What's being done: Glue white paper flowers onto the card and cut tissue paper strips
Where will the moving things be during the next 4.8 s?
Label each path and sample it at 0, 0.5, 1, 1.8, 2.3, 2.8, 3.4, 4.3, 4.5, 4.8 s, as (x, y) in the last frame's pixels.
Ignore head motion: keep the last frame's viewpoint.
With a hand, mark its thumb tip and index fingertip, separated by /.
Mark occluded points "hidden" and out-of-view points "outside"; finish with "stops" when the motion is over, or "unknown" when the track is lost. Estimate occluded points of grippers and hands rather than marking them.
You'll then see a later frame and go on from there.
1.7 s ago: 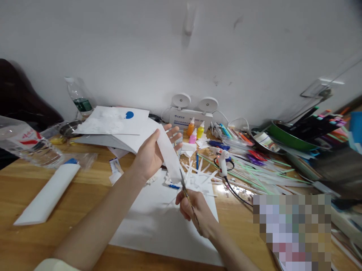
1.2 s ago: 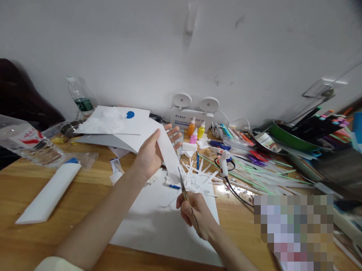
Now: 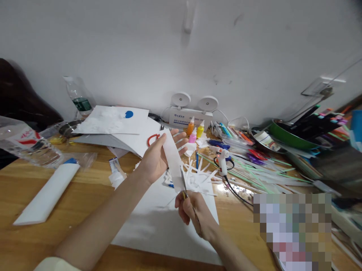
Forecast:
gold-handled scissors: (187, 195) (188, 194) (188, 194) (189, 193) (190, 194) (189, 193) (192, 192) (196, 185) stops
white tissue paper strip: (174, 160) (176, 162) (176, 162) (179, 163) (181, 165) (181, 164) (184, 165) (190, 163) stops
left hand: (168, 135)/(177, 130) (171, 138)/(180, 133) (169, 136)/(179, 131) (176, 141)/(187, 137) (178, 143)/(188, 137) (178, 142)/(188, 137) (180, 144)/(190, 139) (192, 155)/(192, 144) stops
right hand: (184, 197)/(176, 208) (184, 196)/(178, 207) (184, 195)/(179, 207) (184, 191)/(181, 206) (184, 191)/(185, 208) (183, 191)/(181, 204) (188, 188)/(181, 201) (192, 184)/(183, 195) (193, 184)/(184, 194) (189, 186)/(182, 190)

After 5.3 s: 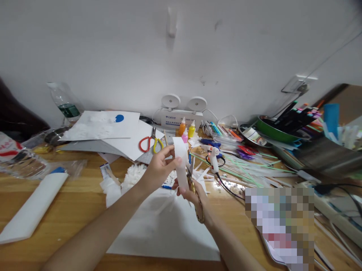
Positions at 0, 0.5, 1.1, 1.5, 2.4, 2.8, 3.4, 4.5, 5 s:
gold-handled scissors: (192, 185) (192, 185) (194, 184) (193, 184) (187, 187) (186, 187) (185, 187) (184, 187) (188, 185)
white tissue paper strip: (181, 163) (184, 163) (187, 165) (186, 165) (179, 171) (179, 172) (178, 172) (177, 172) (182, 178)
left hand: (183, 159)/(184, 147) (186, 164)/(188, 152) (189, 168)/(188, 166) (190, 169)/(190, 159) (181, 154)/(187, 147) (178, 153)/(185, 145) (178, 152)/(185, 146) (176, 152)/(185, 146) (184, 159)/(193, 155)
right hand: (179, 188)/(175, 183) (180, 185)/(176, 182) (182, 182)/(177, 183) (182, 180)/(178, 184) (177, 183)/(175, 192) (178, 183)/(175, 195) (179, 185)/(180, 199) (179, 187)/(179, 202) (183, 183)/(182, 198)

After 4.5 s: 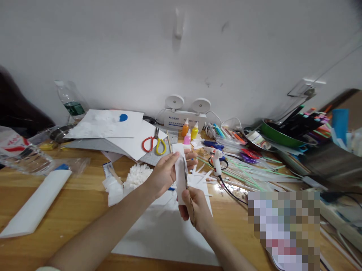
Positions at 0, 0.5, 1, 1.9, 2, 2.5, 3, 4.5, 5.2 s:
gold-handled scissors: (187, 188) (191, 187) (191, 187) (190, 186) (190, 186) (192, 184) (192, 184) (178, 195) (178, 198)
white tissue paper strip: (180, 173) (185, 180) (185, 180) (184, 182) (184, 183) (183, 185) (183, 185) (156, 152) (162, 156)
left hand: (180, 153)/(190, 147) (188, 160)/(197, 156) (187, 160)/(196, 155) (184, 157)/(192, 151) (185, 158)/(194, 153) (191, 163)/(200, 161) (192, 162)/(200, 159) (147, 130)/(155, 124) (155, 134)/(164, 127)
right hand: (182, 188)/(182, 204) (186, 185)/(185, 199) (186, 186)/(185, 200) (183, 185)/(185, 201) (185, 184)/(186, 203) (189, 182)/(188, 203) (188, 184)/(189, 203) (171, 199)/(171, 206) (170, 200)/(169, 208)

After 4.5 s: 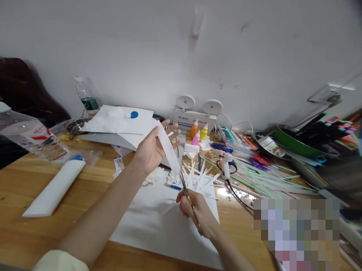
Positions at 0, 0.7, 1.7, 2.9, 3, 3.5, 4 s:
white tissue paper strip: (168, 149) (174, 154) (174, 154) (175, 152) (176, 153) (177, 156) (181, 160)
left hand: (161, 127)/(169, 122) (168, 132)/(178, 126) (168, 132)/(177, 126) (169, 133)/(178, 127) (171, 134)/(180, 128) (171, 134)/(180, 129) (175, 138)/(184, 132)

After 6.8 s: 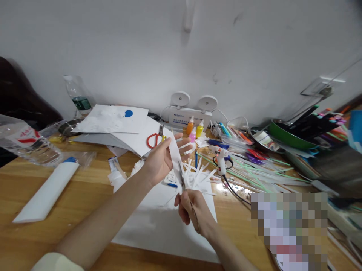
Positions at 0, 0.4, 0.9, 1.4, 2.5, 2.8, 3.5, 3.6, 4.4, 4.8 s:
gold-handled scissors: (185, 191) (188, 191) (190, 190) (190, 188) (193, 188) (196, 187) stops
white tissue paper strip: (176, 157) (179, 161) (182, 160) (182, 159) (186, 160) (188, 158) (191, 156) (191, 156) (191, 159) (191, 159)
left hand: (172, 139)/(182, 133) (177, 143)/(186, 137) (184, 148)/(188, 135) (185, 151)/(187, 135) (186, 151)/(192, 144) (189, 153)/(195, 145) (195, 162)/(196, 149) (195, 163)/(197, 149) (191, 168)/(195, 161) (192, 167)/(195, 155)
right hand: (181, 190)/(177, 207) (183, 191)/(177, 204) (183, 189)/(179, 203) (179, 187)/(178, 194) (182, 186)/(178, 189) (185, 184)/(182, 191) (185, 182)/(184, 183) (184, 182)/(183, 184) (184, 181)/(183, 187) (184, 180)/(185, 190)

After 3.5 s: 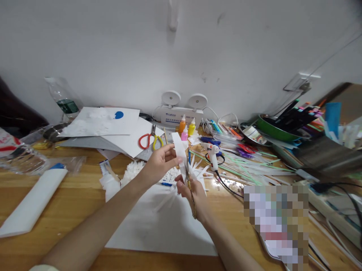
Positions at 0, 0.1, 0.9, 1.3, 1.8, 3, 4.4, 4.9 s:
left hand: (185, 160)/(186, 147) (185, 161)/(186, 148) (181, 166)/(185, 159) (183, 165)/(185, 154) (181, 158)/(185, 152) (180, 156)/(184, 150) (180, 156)/(180, 150) (183, 161)/(179, 149)
right hand: (177, 180)/(176, 182) (176, 181)/(175, 183) (176, 180)/(176, 186) (176, 179)/(178, 188) (177, 179)/(177, 189) (178, 177)/(176, 194) stops

